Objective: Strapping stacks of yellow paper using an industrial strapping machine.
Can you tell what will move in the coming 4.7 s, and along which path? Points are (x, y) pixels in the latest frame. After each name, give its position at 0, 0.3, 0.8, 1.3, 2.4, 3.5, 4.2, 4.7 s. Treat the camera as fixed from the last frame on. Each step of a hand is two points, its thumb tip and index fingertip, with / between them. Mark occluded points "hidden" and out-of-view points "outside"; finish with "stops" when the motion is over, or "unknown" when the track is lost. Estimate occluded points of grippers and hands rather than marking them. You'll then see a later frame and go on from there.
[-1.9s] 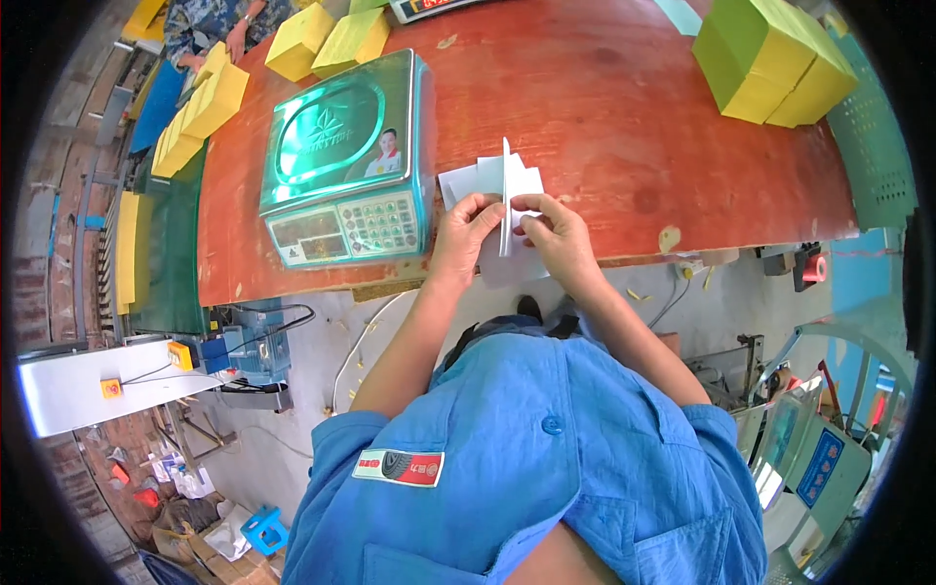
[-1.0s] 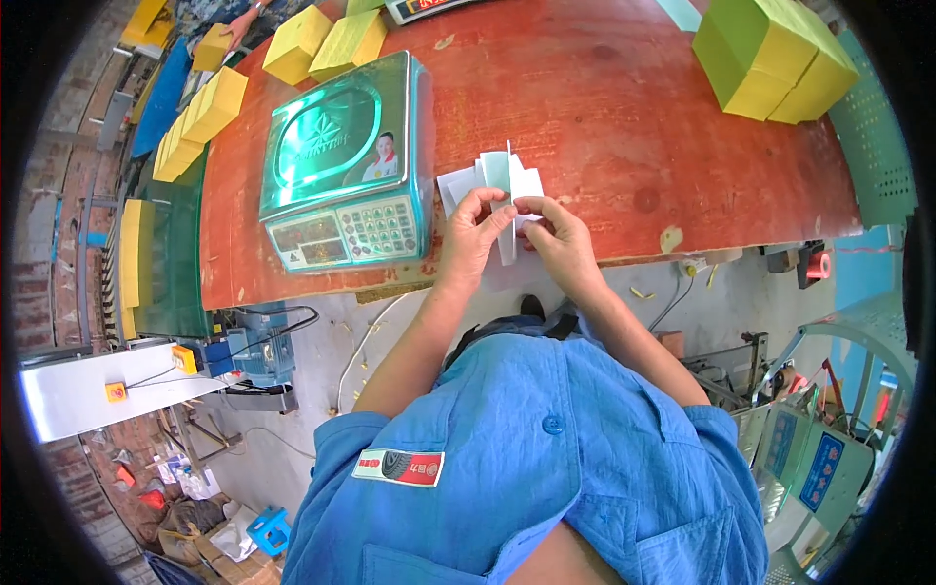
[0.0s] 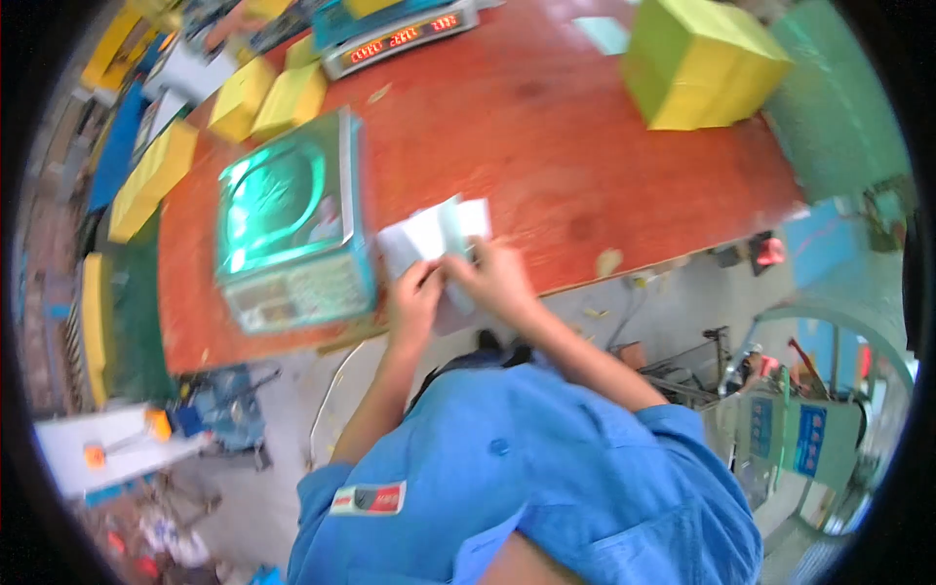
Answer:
yellow paper stack: (673, 66) (673, 66) (673, 66) (673, 66) (640, 77) (664, 203) (653, 398) (661, 466)
white paper sheet: (426, 249) (435, 262) (723, 23) (663, 17) (649, 31) (713, 165) hidden hidden
white paper sheet: (458, 241) (491, 214) (679, 196) (675, 189) (668, 156) (672, 279) (678, 511) (680, 532)
left hand: (441, 270)/(447, 270) (428, 270)/(430, 248) (688, 0)/outside (638, 4)/(639, 0) (662, 9)/outside (717, 149)/(714, 113) (632, 394)/(649, 368) (662, 449)/(668, 433)
right hand: (450, 261)/(466, 256) (523, 227)/(527, 233) (696, 206)/(708, 180) (690, 203)/(694, 183) (681, 147)/(680, 144) (659, 283)/(658, 266) (684, 514)/(691, 497) (677, 536)/(683, 522)

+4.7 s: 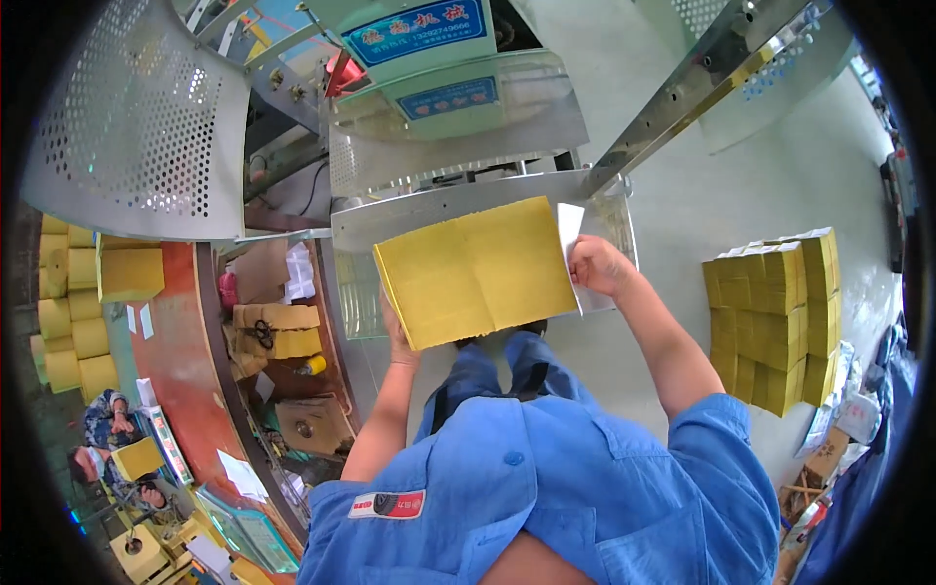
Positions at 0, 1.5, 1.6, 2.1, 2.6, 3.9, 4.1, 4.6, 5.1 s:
yellow paper stack: (474, 272) (483, 263) (484, 234) (532, 200) (507, 199) (504, 244) stops
left hand: (409, 305)/(404, 285) (398, 282)/(410, 271) (411, 287)/(409, 257) (485, 272)/(457, 216) (476, 275)/(447, 218) (427, 252)/(437, 246) (415, 252)/(435, 255) (417, 247)/(433, 239) (411, 249)/(431, 236)
right hand: (572, 261)/(552, 248) (557, 234)/(541, 226) (567, 215)/(551, 205) (617, 192)/(615, 190) (521, 207)/(521, 130) (568, 226)/(576, 212) (586, 223)/(583, 216) (597, 218)/(582, 212) (592, 216)/(571, 202)

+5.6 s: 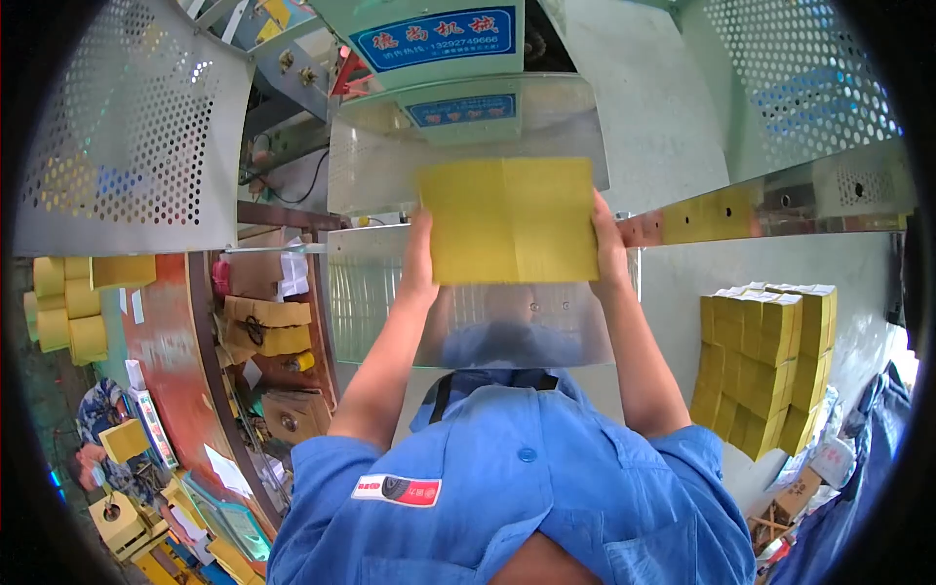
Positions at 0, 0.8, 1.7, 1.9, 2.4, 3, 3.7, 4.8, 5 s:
yellow paper stack: (509, 221) (507, 209) (517, 207) (523, 203) (526, 199) (487, 308) (492, 320) (575, 383) (653, 423)
white paper sheet: hidden hidden hidden hidden hidden (554, 279) hidden (616, 368) hidden
left hand: (419, 209)/(440, 193) (432, 207)/(437, 179) (442, 207)/(457, 194) (457, 204)/(473, 196) (449, 189)/(464, 183) (399, 314)/(416, 311) (412, 279)/(437, 275) (514, 327)/(526, 324) (635, 373)/(635, 374)
right hand: (601, 204)/(577, 184) (602, 207)/(582, 196) (603, 197)/(578, 191) (604, 200)/(579, 196) (595, 198)/(577, 188) (569, 284)/(546, 265) (580, 293)/(565, 276) (619, 379)/(612, 366) (664, 421)/(658, 409)

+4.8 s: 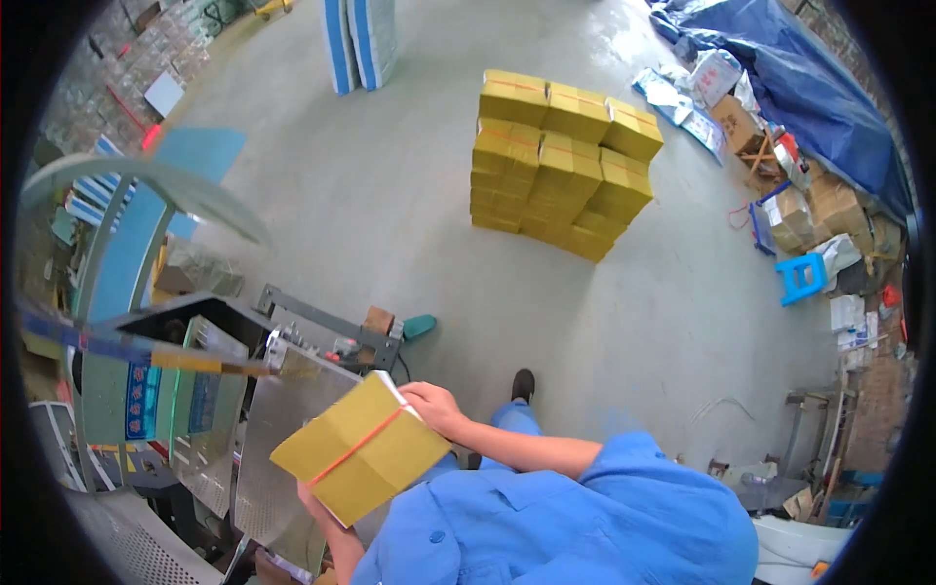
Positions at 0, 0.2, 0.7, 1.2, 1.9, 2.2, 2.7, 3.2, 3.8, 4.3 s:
yellow paper stack: (361, 448) (454, 379) (539, 206) (509, 133) (506, 127) (506, 127) hidden hidden hidden hidden
white paper sheet: hidden hidden (470, 216) (468, 179) (465, 144) hidden hidden hidden hidden hidden
left hand: (306, 468)/(316, 455) (379, 390)/(394, 384) (479, 186)/(490, 195) (464, 129)/(472, 141) (453, 142)/(446, 152) (456, 269)/(439, 292) (566, 421)/(560, 426) (572, 530)/(565, 522) outside outside
right hand: (405, 395)/(399, 393) (502, 342)/(490, 344) (579, 219)/(567, 222) (548, 145)/(541, 150) (548, 167)/(544, 175) (548, 194)/(545, 200) (500, 318)/(501, 325) (502, 481)/(508, 481) outside outside

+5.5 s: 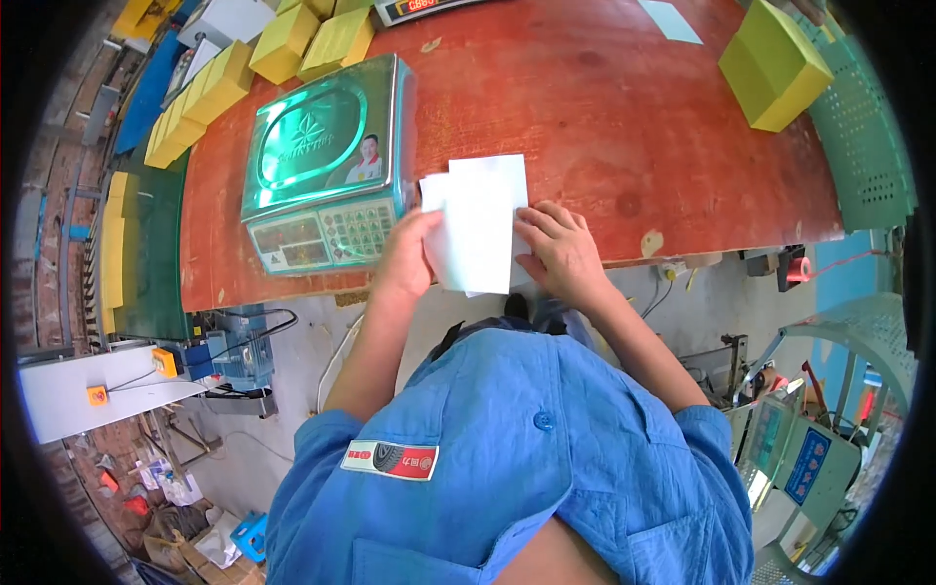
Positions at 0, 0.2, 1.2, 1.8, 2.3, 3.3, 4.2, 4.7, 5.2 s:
yellow paper stack: (772, 67) (772, 67) (772, 67) (772, 67) (772, 67) (773, 79) (744, 185) (747, 200) (748, 198)
white paper sheet: (468, 231) (467, 236) (366, 223) (642, 183) (805, 32) (796, 45) (788, 191) (802, 179) (801, 176)
white paper sheet: (494, 178) (500, 187) (520, 162) (670, 131) (786, 173) (772, 53) (763, 194) (767, 189) (752, 191)
left hand: (434, 214)/(448, 206) (436, 219)/(451, 207) (322, 243)/(327, 203) (615, 170)/(629, 160) (791, 6)/(790, 2) (794, 25)/(786, 3) (782, 201)/(803, 167) (773, 222)/(800, 183) (775, 217)/(795, 181)
right hand: (526, 258)/(522, 228) (530, 248)/(529, 232) (577, 177)/(571, 174) (711, 185)/(699, 164) (796, 192)/(796, 181) (775, 74)/(764, 64) (747, 215)/(744, 208) (749, 211)/(743, 205) (748, 206)/(745, 203)

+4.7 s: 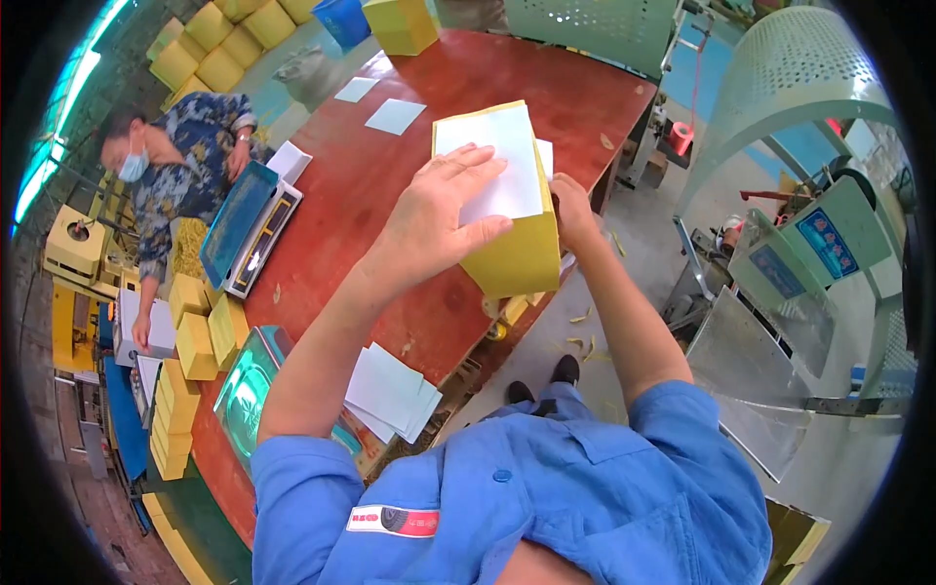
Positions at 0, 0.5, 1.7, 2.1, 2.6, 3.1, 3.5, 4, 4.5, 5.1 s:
yellow paper stack: (502, 212) (503, 208) (523, 216) (523, 216) (525, 203) (515, 195) (451, 207) (692, 340) (699, 381) (744, 394)
white paper sheet: (490, 164) (493, 159) (492, 156) (494, 160) (491, 161) (472, 168) hidden hidden hidden hidden
white paper sheet: (546, 158) (540, 172) (540, 102) (537, 103) (597, 197) (538, 262) (516, 247) (743, 392) (775, 429) (769, 416)
left hand: (502, 222)/(498, 164) (505, 213)/(498, 165) (522, 214)/(510, 160) (490, 173)/(472, 122) (501, 166)/(489, 135) (471, 150)/(463, 131) (386, 184)/(406, 167) (664, 318)/(672, 311) (659, 360)/(662, 353) (726, 356)/(725, 359)
right hand: (549, 190)/(543, 191) (547, 186)/(543, 187) (561, 108)/(533, 98) (558, 109)/(528, 98) (602, 200)/(589, 192) (555, 266)/(546, 266) (551, 249)/(540, 249) (763, 399)/(754, 383) (783, 428)/(776, 419) (770, 425)/(773, 410)

